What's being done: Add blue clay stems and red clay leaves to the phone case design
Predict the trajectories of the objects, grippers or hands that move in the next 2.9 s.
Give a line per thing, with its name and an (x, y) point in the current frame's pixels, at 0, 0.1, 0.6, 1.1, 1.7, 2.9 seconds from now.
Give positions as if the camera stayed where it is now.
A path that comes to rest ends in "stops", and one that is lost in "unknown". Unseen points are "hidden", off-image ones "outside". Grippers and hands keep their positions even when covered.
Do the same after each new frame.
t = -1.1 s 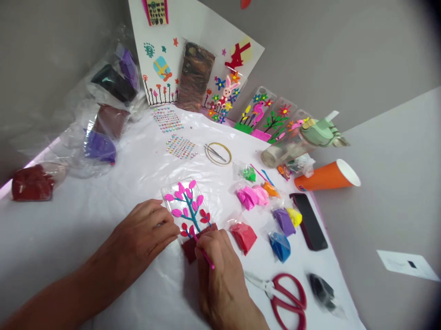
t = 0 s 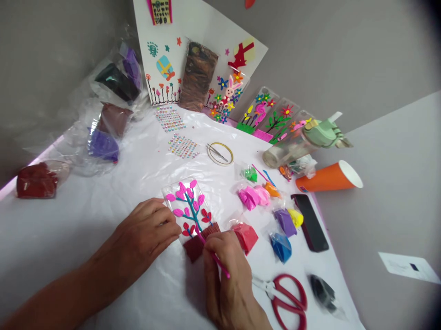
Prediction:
pink clay sculpting tool: (213, 254) (216, 251) (208, 250) (210, 252) (205, 250) (205, 251)

